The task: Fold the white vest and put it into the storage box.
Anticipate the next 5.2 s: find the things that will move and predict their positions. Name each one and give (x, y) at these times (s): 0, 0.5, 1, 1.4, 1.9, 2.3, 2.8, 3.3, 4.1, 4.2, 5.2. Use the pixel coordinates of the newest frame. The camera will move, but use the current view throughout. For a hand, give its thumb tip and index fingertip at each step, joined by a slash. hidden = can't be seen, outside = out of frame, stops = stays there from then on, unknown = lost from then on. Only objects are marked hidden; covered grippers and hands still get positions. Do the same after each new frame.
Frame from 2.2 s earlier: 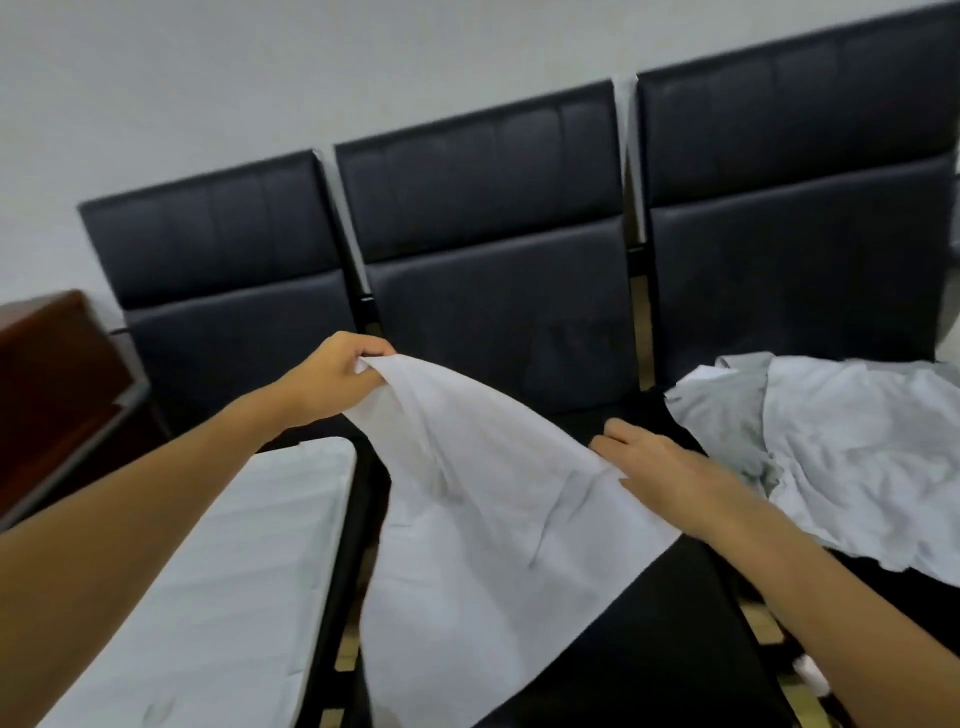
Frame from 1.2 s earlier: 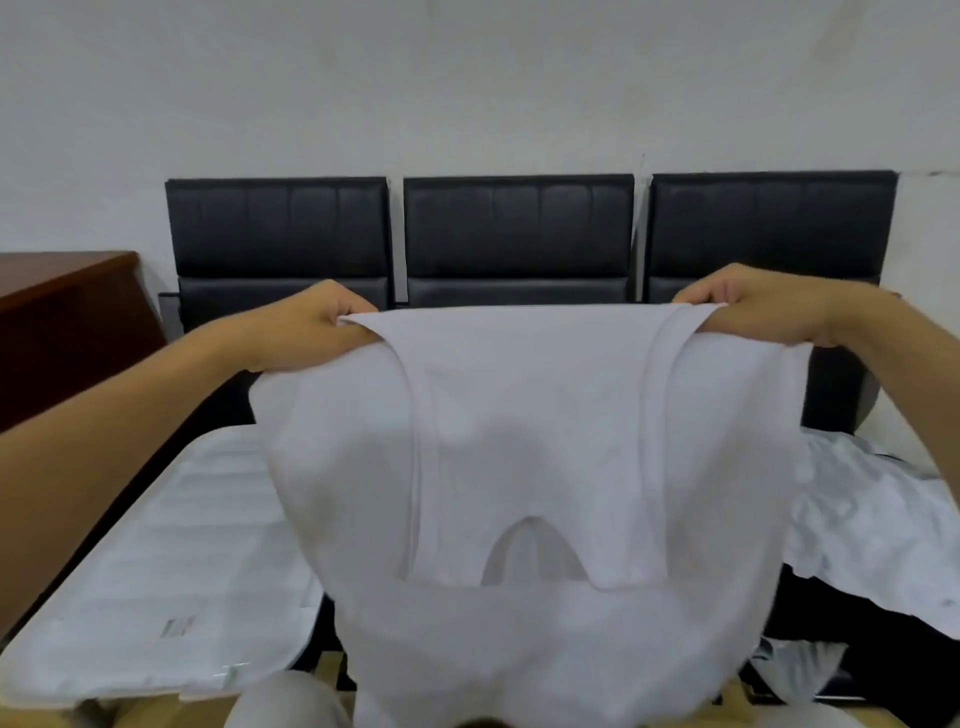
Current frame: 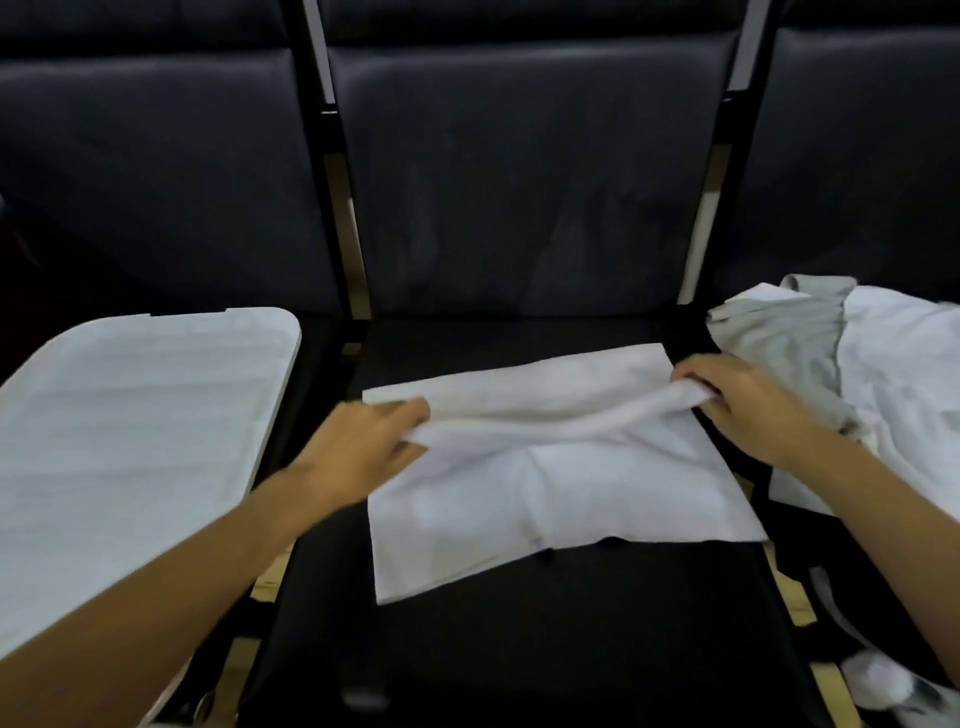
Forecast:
white vest: (547, 465) (530, 477) (547, 486) (565, 488) (602, 490) (479, 490) (458, 507) (487, 492) hidden hidden outside
left hand: (421, 449)/(418, 426) (440, 551)/(439, 540) (447, 548)/(405, 555) (624, 414)/(634, 386) (665, 369)/(680, 382) (422, 363)/(449, 371) (490, 437)/(517, 394) (446, 416)/(427, 405) unknown
right hand: (702, 399)/(673, 387) (678, 495)/(666, 484) (716, 523)/(701, 529) (711, 503)/(743, 494) (747, 471)/(731, 477) (488, 456)/(489, 463) (515, 519)/(548, 459) (570, 476)/(583, 475) outside outside outside

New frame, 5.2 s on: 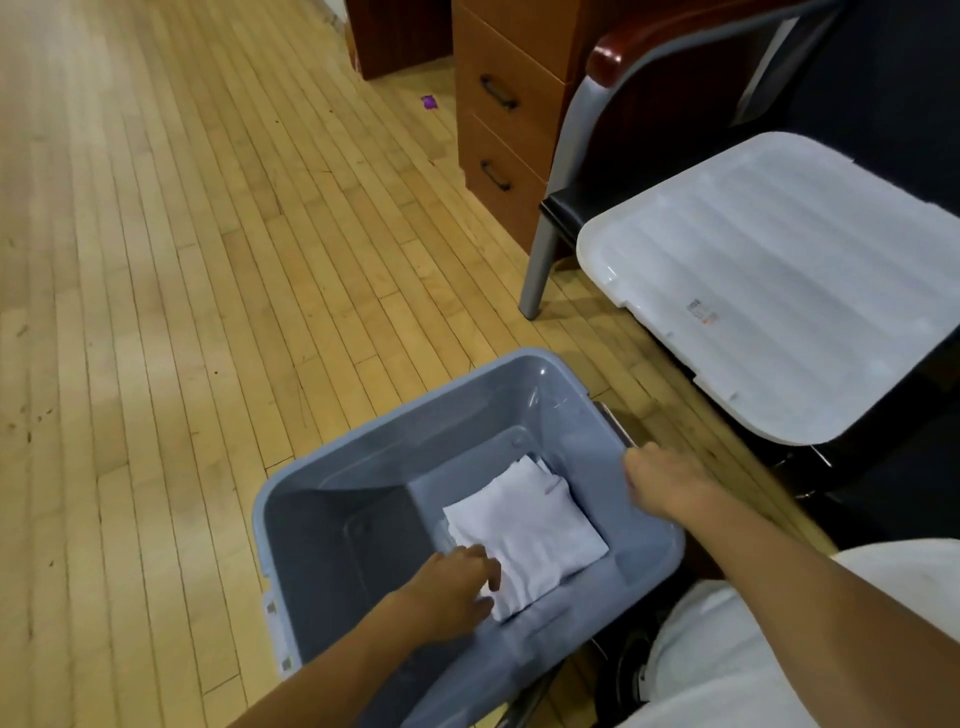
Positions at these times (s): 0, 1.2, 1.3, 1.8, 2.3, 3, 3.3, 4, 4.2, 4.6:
left hand: (489, 593)/(494, 581) outside outside outside outside outside outside outside outside outside
right hand: (646, 483)/(634, 476) outside outside outside outside outside outside outside outside unknown

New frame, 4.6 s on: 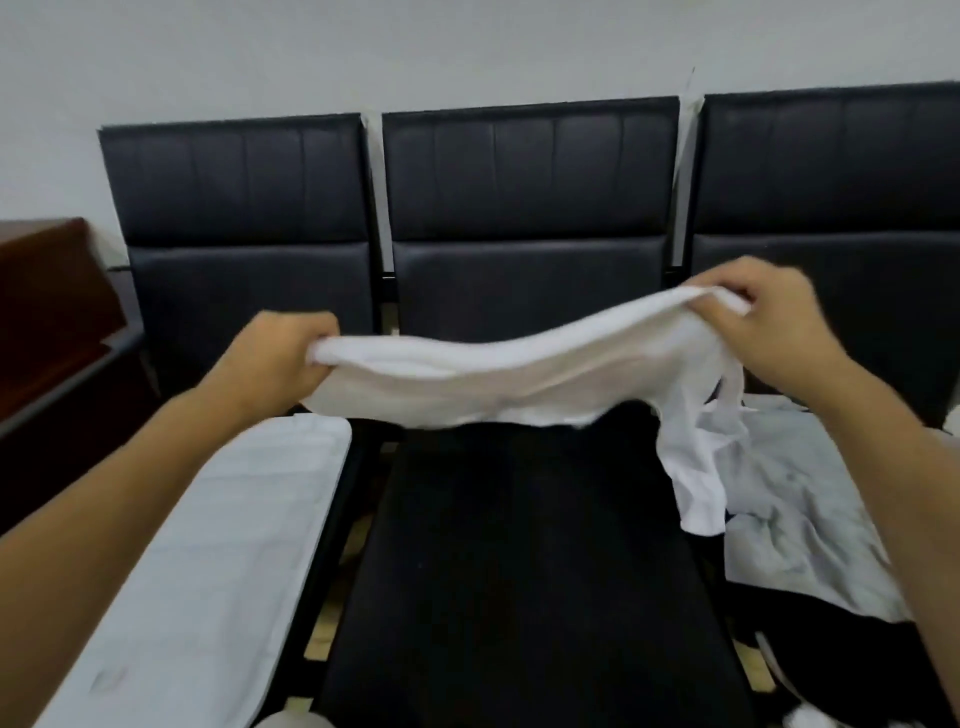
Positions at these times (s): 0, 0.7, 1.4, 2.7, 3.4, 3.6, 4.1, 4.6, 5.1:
white vest: (547, 375) (501, 571) (516, 567) (502, 565) (569, 565) (589, 574) (603, 575) (615, 571) (636, 574)
left hand: (328, 359)/(329, 363) (421, 640)/(397, 612) (263, 676)/(288, 590) (634, 534)/(630, 492) (646, 429)/(647, 442) (701, 435)/(703, 448) (710, 503)/(704, 474) (705, 437)/(697, 455) (749, 425)/(761, 445)
right hand: (692, 301)/(676, 292) (558, 642)/(551, 609) (361, 642)/(357, 574) (666, 552)/(672, 515) (678, 566)/(696, 564) (726, 535)/(762, 573) (820, 554)/(824, 550) (817, 559)/(816, 556) (847, 559)/(845, 559)

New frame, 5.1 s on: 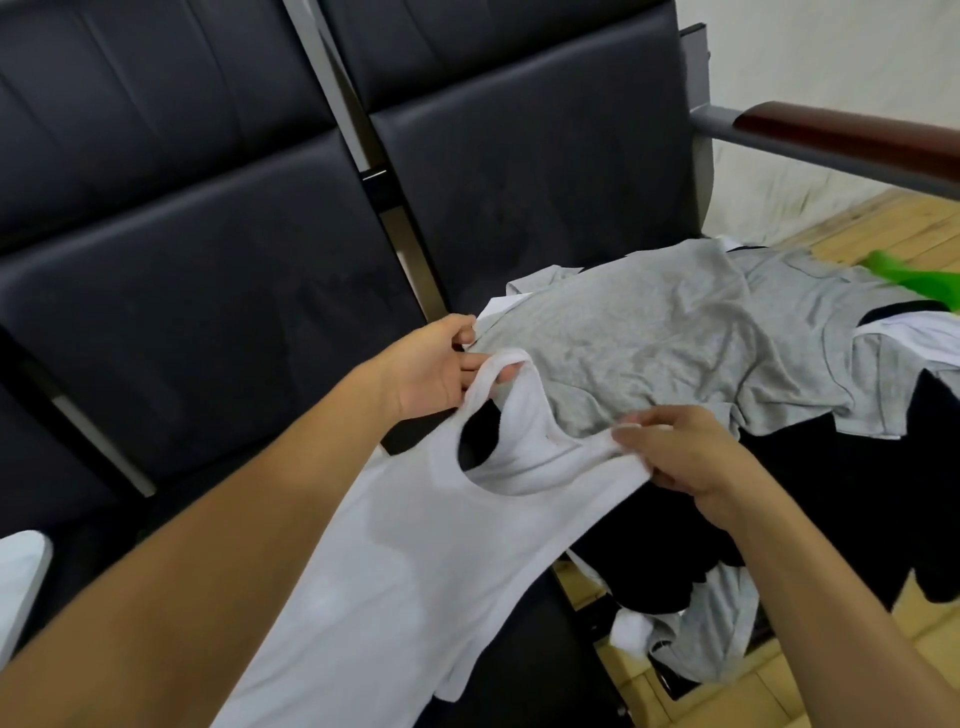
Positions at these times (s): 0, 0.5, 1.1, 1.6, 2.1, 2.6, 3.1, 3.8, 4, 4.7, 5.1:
white vest: (398, 578) (429, 554) (420, 554) (340, 614) (315, 619) (299, 653) (298, 710) (323, 672) (328, 643) (438, 584) (459, 567)
left hand: (478, 328)/(493, 348) (533, 333)/(521, 327) (535, 320)/(538, 331) (391, 356)/(390, 339) (437, 658)/(425, 646) outside outside outside (426, 613)/(424, 609) (499, 339)/(499, 357) (544, 309)/(536, 312)
right hand: (616, 431)/(616, 431) (640, 390)/(640, 383) (655, 372)/(670, 410) (576, 343)/(573, 364) (545, 570)/(584, 584) (468, 699)/(495, 706) outside (511, 709)/(578, 689) (565, 478)/(578, 462) (631, 384)/(620, 388) (671, 394)/(678, 382)

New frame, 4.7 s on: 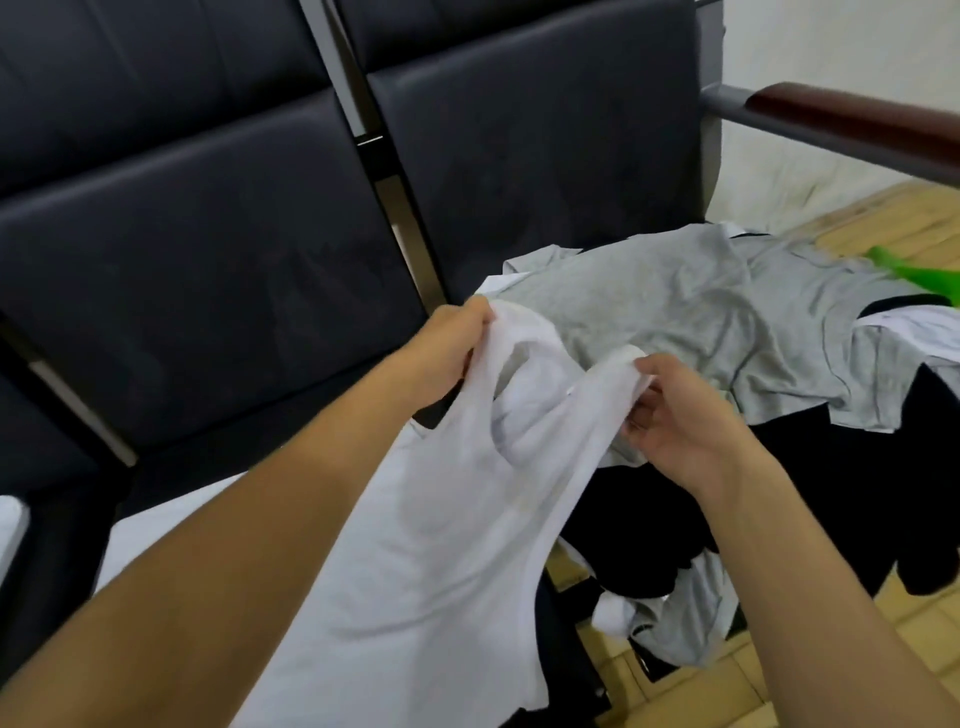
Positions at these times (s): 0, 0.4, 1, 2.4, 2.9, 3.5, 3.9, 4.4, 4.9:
white vest: (420, 563) (442, 547) (434, 543) (310, 591) (71, 503) outside outside hidden (289, 608)
left hand: (492, 317)/(491, 336) (539, 288)/(531, 291) (549, 268)/(547, 278) (334, 404)/(341, 408) unknown
right hand: (626, 368)/(614, 372) (666, 379)/(673, 367) (664, 353)/(664, 370) (478, 475)/(486, 483) outside unknown

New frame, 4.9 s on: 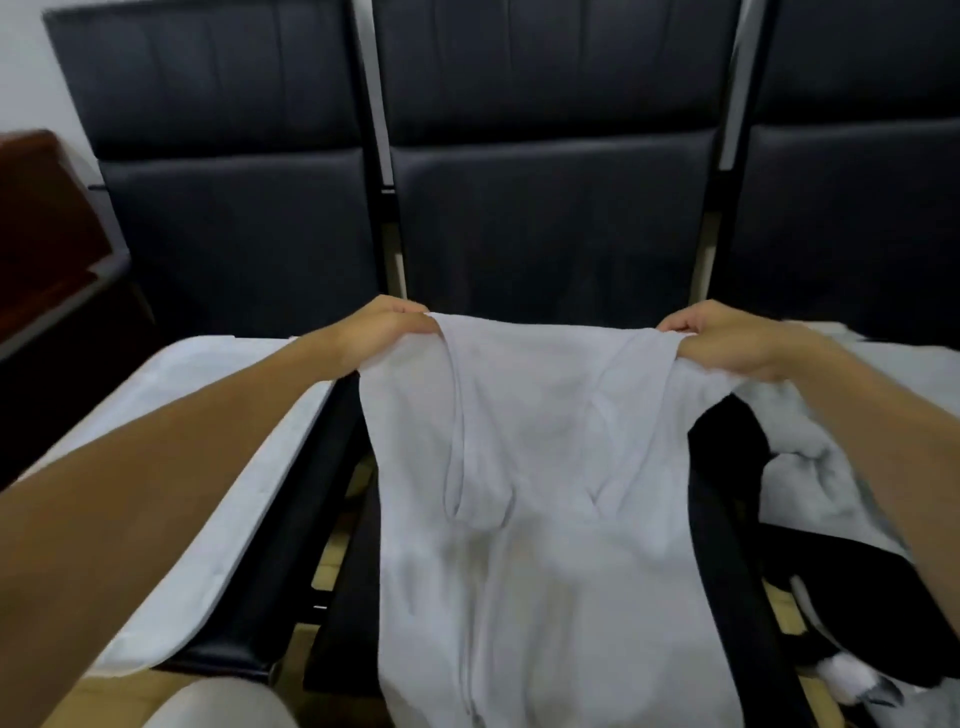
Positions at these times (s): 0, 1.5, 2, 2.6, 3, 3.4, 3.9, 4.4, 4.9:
white vest: (547, 518) (553, 511) (577, 541) (631, 526) (537, 518) (513, 553) (471, 537) outside outside
left hand: (433, 326)/(437, 344) (490, 582)/(476, 571) (576, 515)/(537, 518) (709, 421)/(706, 416) (482, 404)/(492, 409) (534, 488)/(581, 460) (404, 503)/(405, 483) outside outside
right hand: (659, 352)/(650, 364) (671, 545)/(671, 545) (694, 554)/(723, 532) (757, 530)/(795, 548) (527, 529)/(530, 534) (563, 559)/(584, 495) (522, 499)/(502, 506) outside outside

